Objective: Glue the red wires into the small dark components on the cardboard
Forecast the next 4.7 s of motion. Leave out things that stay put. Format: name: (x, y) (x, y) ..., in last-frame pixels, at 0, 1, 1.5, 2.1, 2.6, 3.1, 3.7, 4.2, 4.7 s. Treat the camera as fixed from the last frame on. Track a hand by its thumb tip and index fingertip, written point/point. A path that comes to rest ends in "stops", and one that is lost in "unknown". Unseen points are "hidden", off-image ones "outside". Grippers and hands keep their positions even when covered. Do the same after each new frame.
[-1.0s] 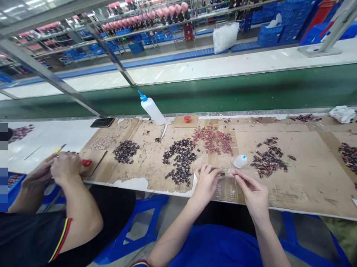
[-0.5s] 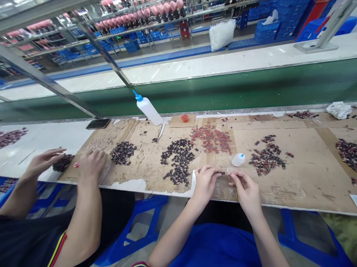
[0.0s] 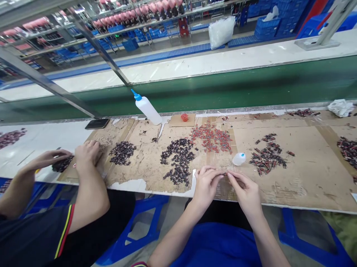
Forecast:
small glue bottle with blue tip: (239, 159) (239, 159) (239, 159) (251, 161) (243, 170) (239, 171) (239, 171) (248, 164) (243, 162)
small dark component: hidden hidden hidden (228, 173) (221, 174) stops
left hand: (220, 176)/(225, 175) (226, 179)/(230, 178) (190, 165)/(191, 163) (226, 169)/(227, 171) (217, 176)/(220, 172) (217, 175)/(221, 173) (217, 175)/(220, 172) (218, 175)/(219, 171) (207, 152)/(209, 152)

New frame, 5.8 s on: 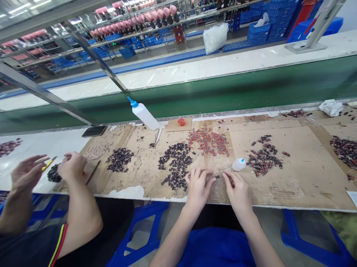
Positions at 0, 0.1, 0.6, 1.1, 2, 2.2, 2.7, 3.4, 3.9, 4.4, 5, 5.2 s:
small glue bottle with blue tip: (239, 164) (239, 164) (239, 164) (239, 164) (239, 164) (239, 164) (239, 164) (239, 164) (239, 164) (239, 167) (239, 171) (237, 171)
small dark component: (217, 177) (217, 177) (209, 179) (220, 177) (223, 178) (223, 179) (223, 178) (229, 181) hidden hidden hidden hidden
short red wire piece: (223, 173) (220, 172) (221, 174) (222, 177) (224, 178) (224, 178) (224, 177) (230, 180) hidden hidden hidden hidden
left hand: (212, 178)/(213, 174) (212, 179)/(211, 176) (208, 181)/(209, 181) (216, 179)/(220, 178) (219, 179)/(223, 179) (222, 179)/(226, 179) (220, 180)/(224, 178) (225, 184)/(229, 183) (191, 154)/(195, 152) (209, 167)/(214, 169) (215, 178)/(218, 170) (215, 178)/(218, 170)
right hand: (225, 174)/(221, 173) (221, 172)/(217, 172) (212, 171)/(209, 174) (223, 177)/(223, 181) (225, 176)/(225, 181) (225, 177)/(225, 181) (225, 177)/(225, 181) (229, 183)/(231, 180) (253, 167)/(255, 162) unknown

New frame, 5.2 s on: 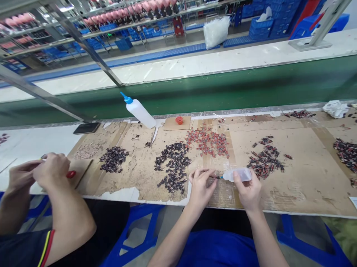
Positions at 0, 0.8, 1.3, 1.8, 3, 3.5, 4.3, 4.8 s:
small glue bottle with blue tip: (237, 175) (236, 174) (243, 164) (237, 161) (236, 157) stops
small dark component: (218, 177) (217, 177) (215, 174) (214, 174) (222, 179) (220, 173) (221, 179) (223, 182)
left hand: (213, 181)/(217, 172) (214, 181)/(217, 173) (211, 178)/(214, 170) (200, 156)/(202, 156) (215, 178)/(222, 175) (213, 174)/(219, 174) (219, 181)/(221, 180) (220, 185)/(223, 183)
right hand: (233, 172)/(238, 177) (233, 171)/(238, 179) (236, 167)/(251, 168) (232, 161)/(241, 155) (227, 182)/(223, 179) (224, 175)/(222, 176) (222, 182)/(221, 181) (224, 185)/(223, 179)

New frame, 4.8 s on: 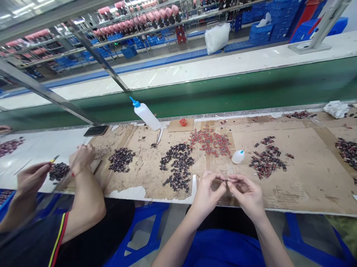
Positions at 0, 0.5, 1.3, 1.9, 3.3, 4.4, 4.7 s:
small glue bottle with blue tip: (238, 156) (238, 156) (253, 163) (262, 176) (252, 175) (242, 175) (244, 175)
left hand: (224, 184)/(226, 182) (199, 163)/(204, 163) (196, 165)/(203, 165) (214, 175)/(219, 172) (218, 178)/(223, 177) stops
right hand: (227, 183)/(226, 178) (257, 170)/(260, 164) (245, 168)/(253, 164) (266, 171)/(259, 172) (248, 170)/(251, 175) (239, 170)/(240, 177) (240, 170)/(241, 175)

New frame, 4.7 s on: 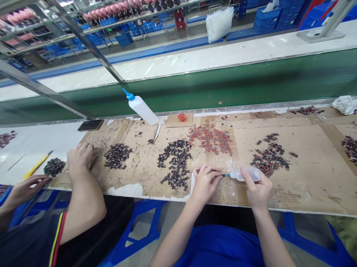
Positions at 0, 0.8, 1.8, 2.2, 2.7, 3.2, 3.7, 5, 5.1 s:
small glue bottle with blue tip: (245, 174) (244, 165) (228, 162) stops
small dark component: (224, 175) (215, 170) (215, 169) (215, 169) (218, 176) (213, 180) (214, 180) hidden hidden
short red wire piece: hidden hidden (225, 175) (229, 175) (220, 175) (215, 179) (216, 179) hidden hidden
left hand: (221, 176)/(224, 177) (214, 172)/(216, 174) (225, 177)/(225, 180) (212, 172)/(216, 169) (212, 177)/(218, 175) (208, 179)/(215, 180) (211, 179)/(217, 180) (200, 173)/(208, 166) (184, 168)/(194, 167)
right hand: (241, 169)/(242, 174) (239, 169)/(247, 166) (225, 181)/(224, 178) (231, 180)/(227, 176) (221, 181)/(219, 177) (214, 184)/(214, 180) (216, 183)/(213, 181) (262, 176)/(263, 169) (257, 173)/(261, 162)

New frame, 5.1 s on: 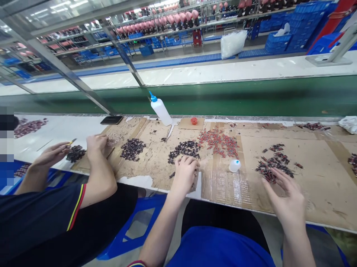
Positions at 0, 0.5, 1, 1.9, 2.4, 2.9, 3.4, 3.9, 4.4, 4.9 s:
small glue bottle with blue tip: (234, 165) (241, 168) (260, 173) (245, 174) (246, 174) (249, 167) stops
left hand: (192, 167)/(201, 167) (200, 165)/(207, 168) (224, 178)/(227, 176) (222, 177)/(225, 174) (222, 178)/(225, 174) (221, 171)/(223, 168) (221, 157)/(224, 160) (239, 181)/(239, 185) (223, 179)/(225, 176) (224, 179)/(228, 180)
right hand: (261, 179)/(266, 170) (234, 172)/(241, 171) (260, 172)/(257, 173) (243, 172)/(243, 177) (243, 171)/(243, 176) (245, 171)/(257, 171) (244, 175)/(265, 168) (241, 181)/(232, 183) (241, 182)/(239, 180) (235, 180)/(231, 180)

